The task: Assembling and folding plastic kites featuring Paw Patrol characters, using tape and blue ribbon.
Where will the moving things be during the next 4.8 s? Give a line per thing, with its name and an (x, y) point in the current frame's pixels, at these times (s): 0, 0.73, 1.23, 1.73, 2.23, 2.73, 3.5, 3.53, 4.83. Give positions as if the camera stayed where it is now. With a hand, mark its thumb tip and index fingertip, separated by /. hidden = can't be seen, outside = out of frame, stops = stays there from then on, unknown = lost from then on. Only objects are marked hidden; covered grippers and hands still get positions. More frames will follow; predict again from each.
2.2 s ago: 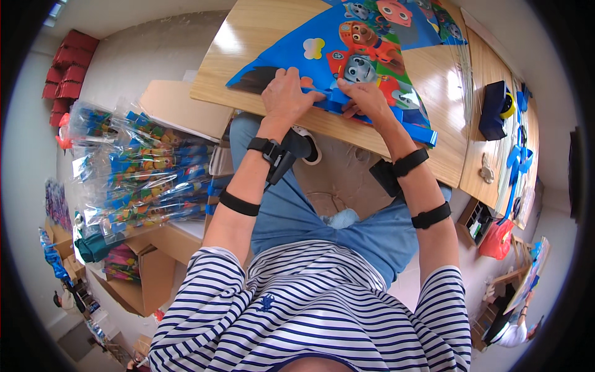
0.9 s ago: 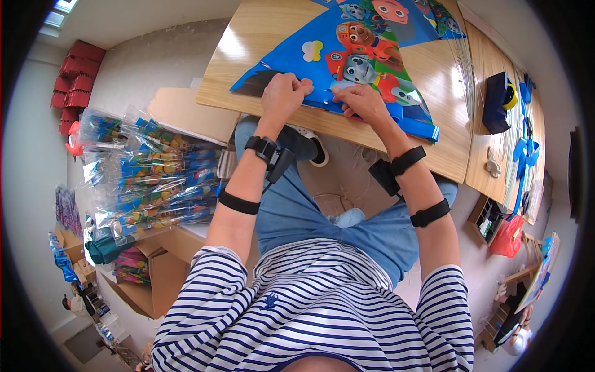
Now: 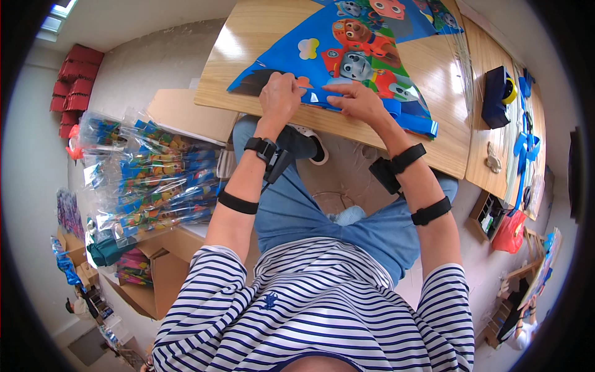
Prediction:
left hand: (302, 91)/(292, 90) (301, 93)/(303, 89) (308, 105)/(309, 98) stops
right hand: (326, 97)/(325, 92) (321, 119)/(315, 97) (347, 92)/(349, 82) (386, 98)/(394, 102) (390, 105)/(398, 107) (389, 108)/(396, 111) (390, 108)/(396, 108) (391, 109)/(396, 109) (387, 126)/(388, 124)

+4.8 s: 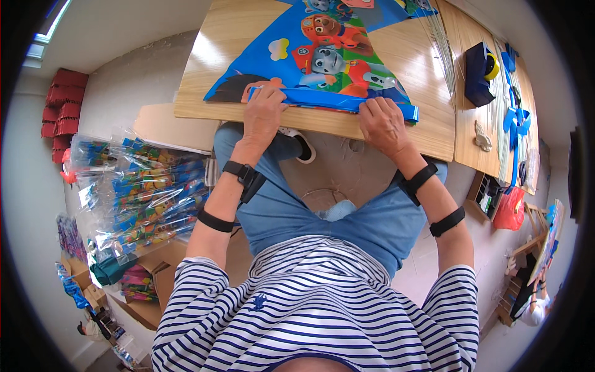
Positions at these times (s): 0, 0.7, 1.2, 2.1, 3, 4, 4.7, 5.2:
blue Paw Patrol kite with ribbon tails: (316, 60) (317, 58) (321, 62) (325, 64) (325, 64) (328, 66) (322, 64) (324, 62)
left hand: (284, 104)/(283, 99) (283, 102)/(283, 99) (284, 99)/(284, 96) (295, 89)/(287, 86) (325, 128)/(325, 93) (324, 130)/(323, 91) (323, 132)/(322, 91) (328, 131)/(322, 90)
right hand: (367, 116)/(368, 115) (363, 113)/(364, 106) (367, 118)/(366, 112) (372, 103)/(366, 98) (369, 100)/(363, 98) (419, 113)/(421, 106) (415, 111)/(419, 111) (330, 132)/(342, 93)

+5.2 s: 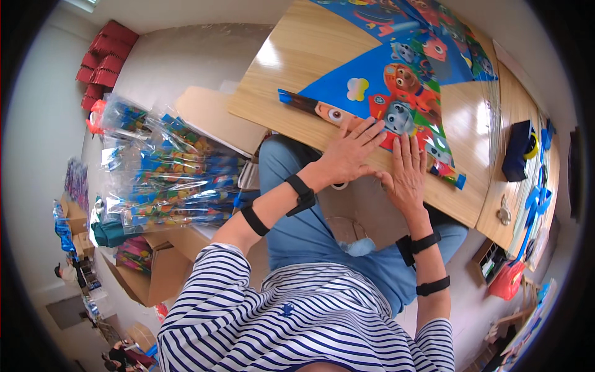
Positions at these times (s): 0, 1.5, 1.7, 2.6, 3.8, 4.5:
thin white kite rod: hidden hidden hidden (521, 201) (470, 294) (380, 129)
left hand: (375, 171)/(382, 131) (360, 164)/(368, 133) (360, 164)/(369, 132) (344, 157)/(358, 128) (360, 160)/(371, 128) (375, 168)/(379, 135)
right hand: (377, 172)/(399, 139) (390, 180)/(417, 149) (402, 183)/(428, 154) (505, 237)/(506, 238) (444, 318)/(443, 318) (408, 141)/(408, 134)

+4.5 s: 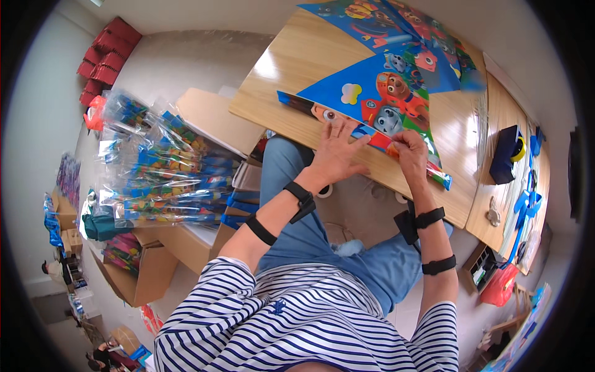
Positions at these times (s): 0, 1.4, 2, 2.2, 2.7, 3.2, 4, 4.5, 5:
left hand: (365, 170)/(369, 138) (359, 168)/(366, 136) (361, 166)/(359, 127) (359, 166)/(356, 127) (364, 170)/(361, 131) (358, 166)/(362, 130) (349, 166)/(355, 130) stops
right hand: (396, 145)/(396, 138) (415, 159)/(413, 157) (421, 163)/(420, 159) (419, 161)/(419, 157) (422, 162)/(422, 159) (419, 159)/(418, 156) (508, 168)/(507, 170) (498, 181)/(495, 181) (498, 179)/(500, 177)

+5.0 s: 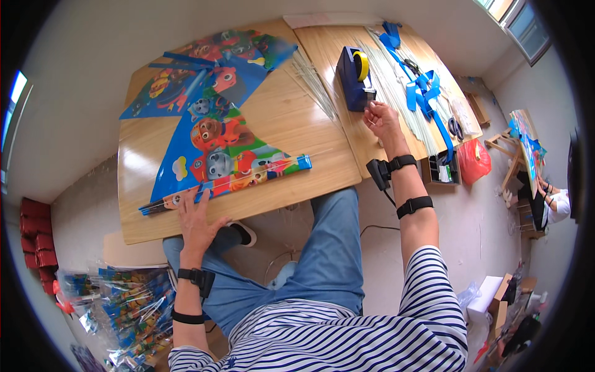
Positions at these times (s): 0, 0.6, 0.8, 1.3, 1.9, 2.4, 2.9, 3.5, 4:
piece of clear tape: (369, 101) (347, 106) (266, 148) (223, 184) (231, 179) hidden hidden hidden hidden
left hand: (226, 220)/(206, 191) (222, 223)/(202, 195) (232, 215)/(211, 188) (237, 216)/(205, 185) (240, 217)/(213, 187) (238, 216)/(213, 188) (236, 216)/(213, 189) (232, 215)/(212, 188) (205, 198)/(206, 190)
right hand: (370, 104)/(371, 101) (344, 113)/(342, 115) (269, 148)/(269, 149) (225, 183)/(229, 182) (231, 177)/(239, 174) (243, 160)/(244, 162) (235, 199)/(225, 185) (227, 197)/(219, 186) (226, 195)/(222, 189)

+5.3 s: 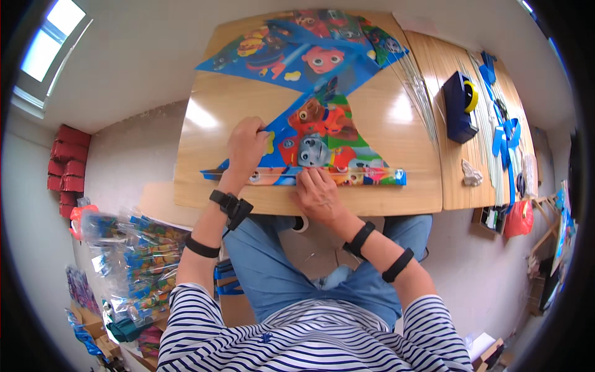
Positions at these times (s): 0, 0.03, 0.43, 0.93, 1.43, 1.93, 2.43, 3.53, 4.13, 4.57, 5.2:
blue Paw Patrol kite with ribbon tails: (310, 141) (311, 145) (326, 143) (321, 147) (313, 148) stops
left hand: (266, 137)/(262, 131) (269, 141)/(265, 136) (279, 166)/(278, 166) (276, 171)/(276, 170) (243, 167)/(246, 160) (230, 163)/(230, 162) (236, 162)/(235, 161) (234, 156)/(231, 152) (239, 161)/(235, 159) (223, 157)/(220, 156) (296, 170)/(301, 164)
right hand: (296, 195)/(302, 184) (296, 195)/(302, 184) (295, 193)/(301, 186) (293, 194)/(299, 179) (298, 194)/(305, 172) stops

